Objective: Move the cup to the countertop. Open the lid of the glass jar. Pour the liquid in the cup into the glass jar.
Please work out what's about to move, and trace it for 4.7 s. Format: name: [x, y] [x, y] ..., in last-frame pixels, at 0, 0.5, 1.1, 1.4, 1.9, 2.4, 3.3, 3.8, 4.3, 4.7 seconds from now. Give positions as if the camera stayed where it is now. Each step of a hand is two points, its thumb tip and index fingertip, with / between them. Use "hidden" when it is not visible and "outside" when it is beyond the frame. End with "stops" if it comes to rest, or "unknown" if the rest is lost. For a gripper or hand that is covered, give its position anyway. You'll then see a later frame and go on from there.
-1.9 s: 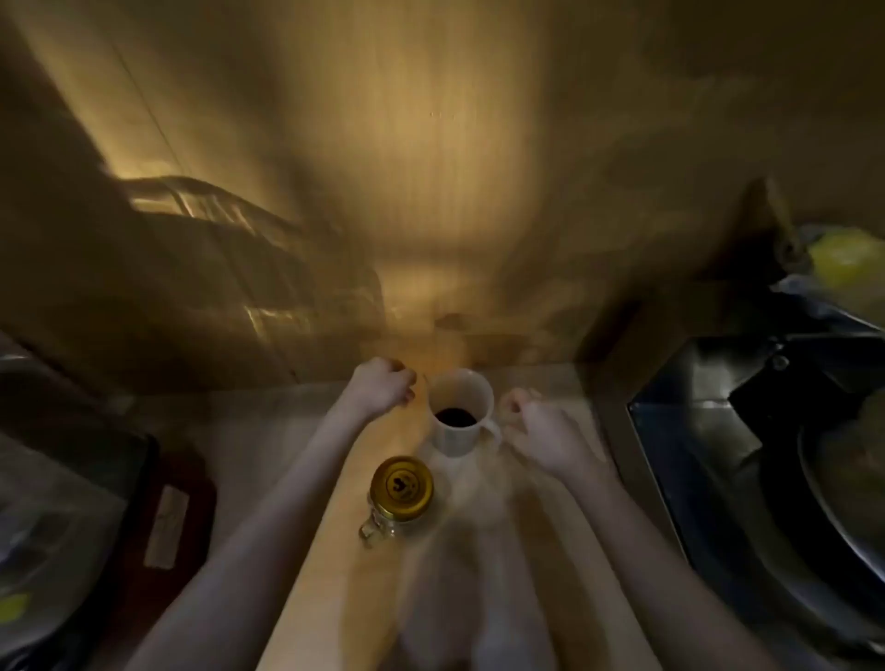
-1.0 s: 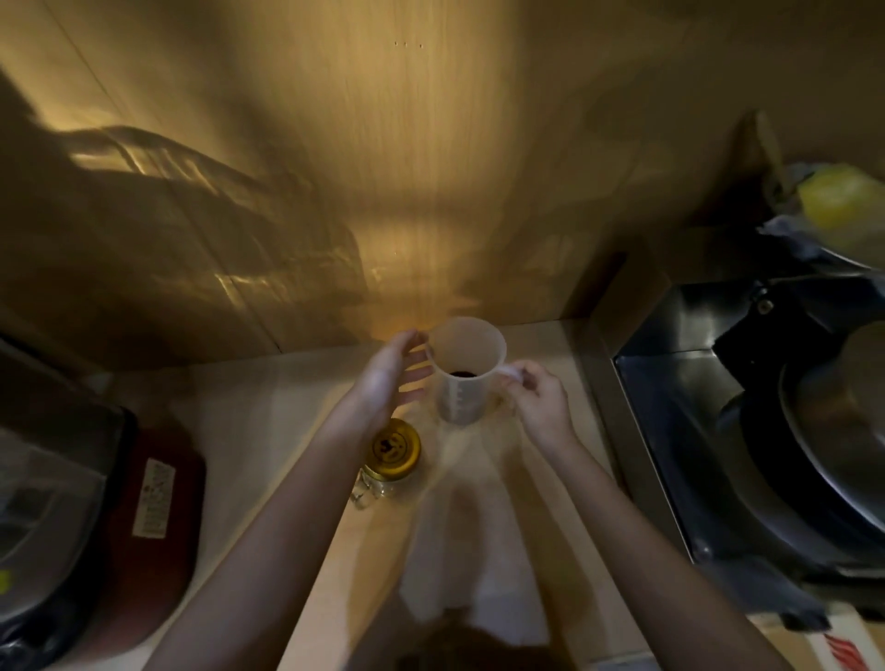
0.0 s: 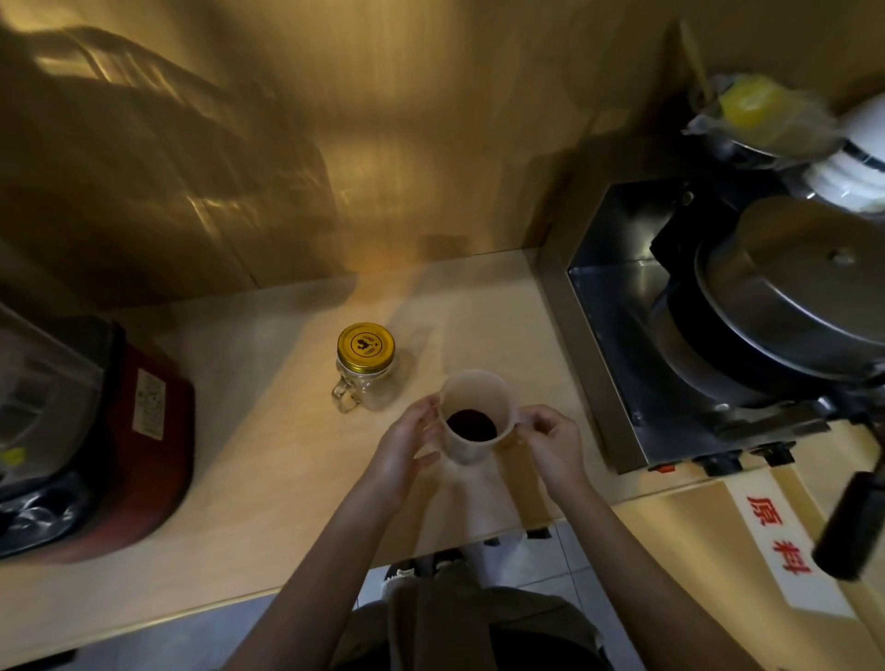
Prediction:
translucent plastic measuring cup: [474, 415] [473, 420] [473, 420] [473, 420] [473, 420] [473, 420] [474, 419] [469, 397] [442, 338] [442, 338]
gold metal jar lid: [365, 346] [365, 346] [364, 347] [369, 334] [421, 340] [416, 349] stops
left hand: [430, 401]/[445, 392] [409, 388]/[421, 381] [393, 392]/[334, 339] [391, 383]/[348, 347] [391, 392]/[349, 350] [391, 394]/[350, 349] [388, 397]/[348, 354] [387, 396]/[337, 353] [334, 382]/[357, 396] [330, 373]/[360, 401]
right hand: [516, 429]/[517, 432] [525, 376]/[516, 372] [344, 375]/[357, 301] [354, 360]/[353, 308] [411, 367]/[415, 308] [409, 368]/[411, 319] [507, 395]/[505, 399] [498, 375]/[498, 395] [471, 311]/[476, 337] [471, 318]/[479, 342]

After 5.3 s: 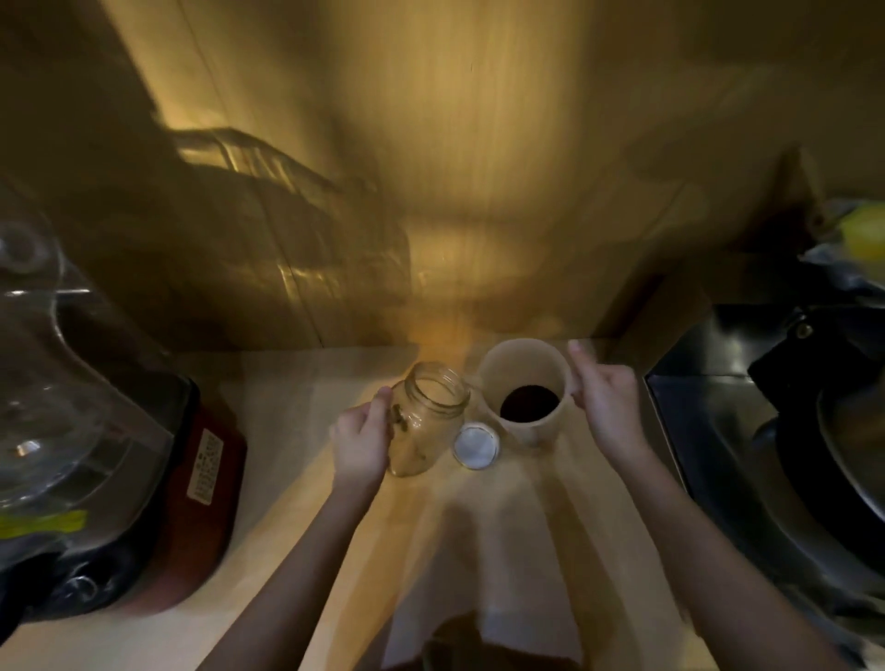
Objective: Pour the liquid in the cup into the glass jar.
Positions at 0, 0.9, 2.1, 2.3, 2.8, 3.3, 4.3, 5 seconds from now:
translucent plastic measuring cup: [527, 392] [528, 275] [514, 257] [508, 259] [508, 251] [505, 233] [507, 202] [508, 192]
glass jar with handle: [426, 418] [434, 386] [445, 371] [445, 368] [449, 367] [451, 362] stops
left hand: [384, 388]/[398, 424] [401, 299]/[369, 364] [399, 308]/[397, 357] [400, 307]/[398, 356] [403, 308]/[404, 357] [401, 301]/[410, 348] [401, 295]/[409, 342] [400, 301]/[406, 353]
right hand: [569, 344]/[568, 398] [530, 187]/[567, 230] [499, 170]/[541, 221] [487, 177]/[533, 224] [488, 167]/[535, 216] [474, 152]/[522, 204] [468, 147]/[510, 190] [461, 156]/[504, 197]

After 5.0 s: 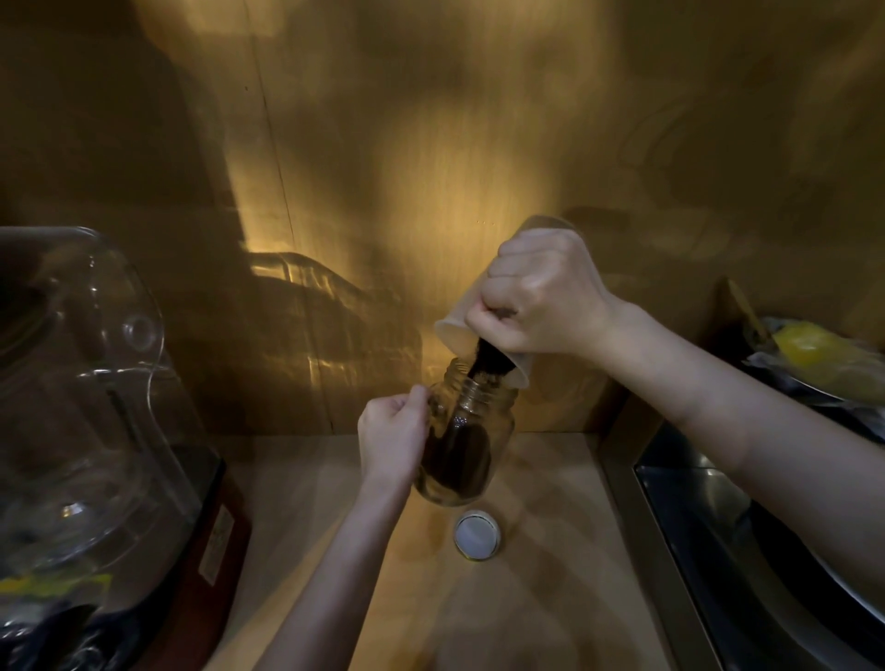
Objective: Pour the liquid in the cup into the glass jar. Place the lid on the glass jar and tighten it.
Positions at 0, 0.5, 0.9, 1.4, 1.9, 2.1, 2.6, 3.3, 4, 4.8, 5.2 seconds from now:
translucent plastic measuring cup: [507, 307] [513, 299] [514, 299] [513, 301] [510, 303] [511, 302] [504, 303] [501, 359] [477, 442] [464, 452] [464, 452]
glass jar with handle: [465, 434] [466, 433] [465, 432] [466, 437] [465, 440] [463, 441] [460, 443] [449, 460] [395, 522] [434, 554] [435, 557]
left hand: [422, 384]/[427, 426] [425, 384]/[424, 425] [424, 384]/[425, 423] [426, 388]/[427, 437] [425, 391]/[426, 439] [423, 393]/[426, 441] [421, 397]/[424, 436] [406, 414]/[412, 449] [353, 526]/[361, 521] [398, 537]/[409, 558] [394, 536]/[410, 560]
right hand: [476, 283]/[504, 310] [474, 285]/[506, 310] [475, 288]/[507, 314] [473, 293]/[506, 319] [471, 300]/[507, 325] [469, 301]/[506, 327] [453, 306]/[499, 332] [503, 301]/[527, 335] [505, 434]/[506, 449] [497, 502]/[502, 498] [459, 552]/[485, 499]

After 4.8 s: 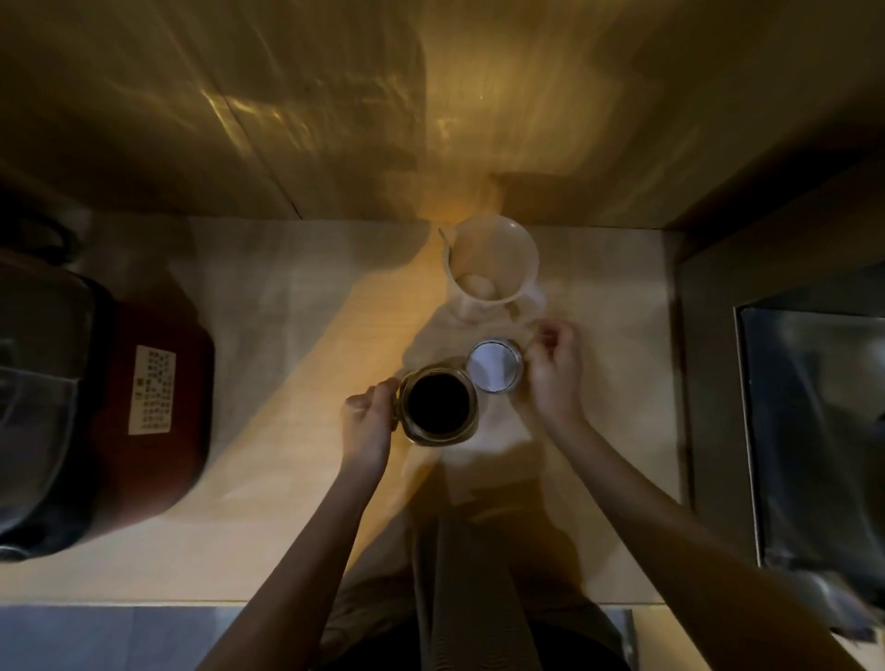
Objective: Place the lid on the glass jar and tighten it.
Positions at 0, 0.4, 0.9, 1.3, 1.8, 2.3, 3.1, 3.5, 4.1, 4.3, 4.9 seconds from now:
glass jar with handle: [438, 405] [440, 410] [439, 411] [428, 417] [423, 421] [425, 420] stops
gold metal jar lid: [494, 365] [496, 366] [510, 399] [445, 415] [432, 412] [431, 413] [432, 413] [437, 419] [433, 417] [434, 416] [434, 429]
left hand: [393, 380]/[406, 412] [388, 383]/[408, 415] [455, 459]/[426, 366] [456, 463]/[429, 369] [454, 458]/[423, 367] [456, 458]/[423, 367] [458, 456]/[422, 367] [458, 458]/[424, 371] [458, 456]/[423, 370] [457, 455]/[423, 369] [461, 462]/[428, 369]
right hand: [527, 342]/[533, 327] [471, 388]/[510, 328] [499, 445]/[505, 332] [430, 472]/[418, 347] [426, 454]/[419, 373] [413, 449]/[433, 377] [397, 432]/[441, 380] [412, 394]/[479, 404] [439, 454]/[406, 380] [440, 457]/[411, 380] [412, 453]/[493, 431]

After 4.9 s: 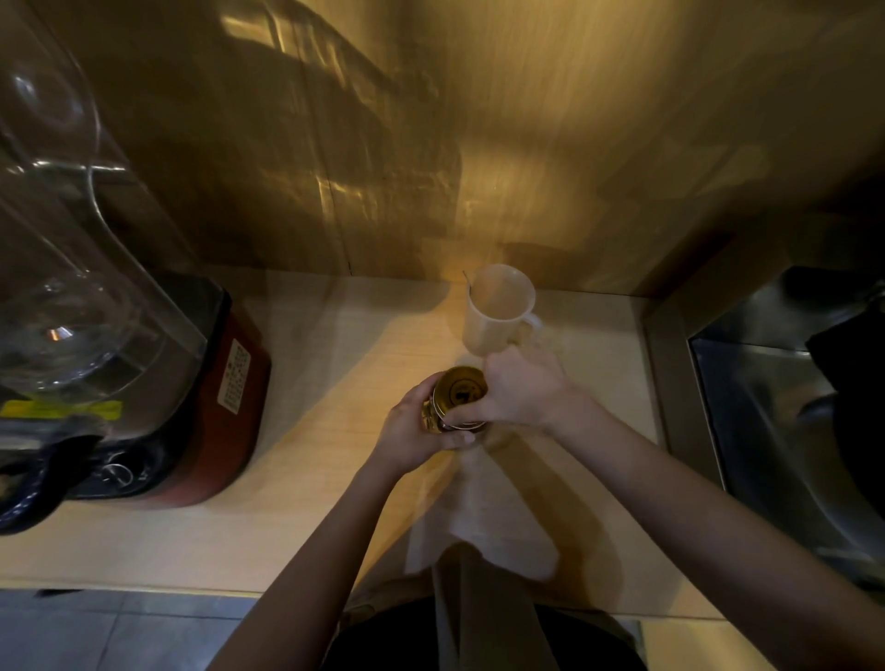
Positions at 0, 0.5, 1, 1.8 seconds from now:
left hand: [478, 439]/[450, 375] [477, 439]/[448, 374] [478, 440]/[449, 375] [472, 424]/[450, 354]
right hand: [443, 414]/[506, 396] [448, 405]/[501, 385] [461, 433]/[451, 367] [455, 417]/[457, 338]

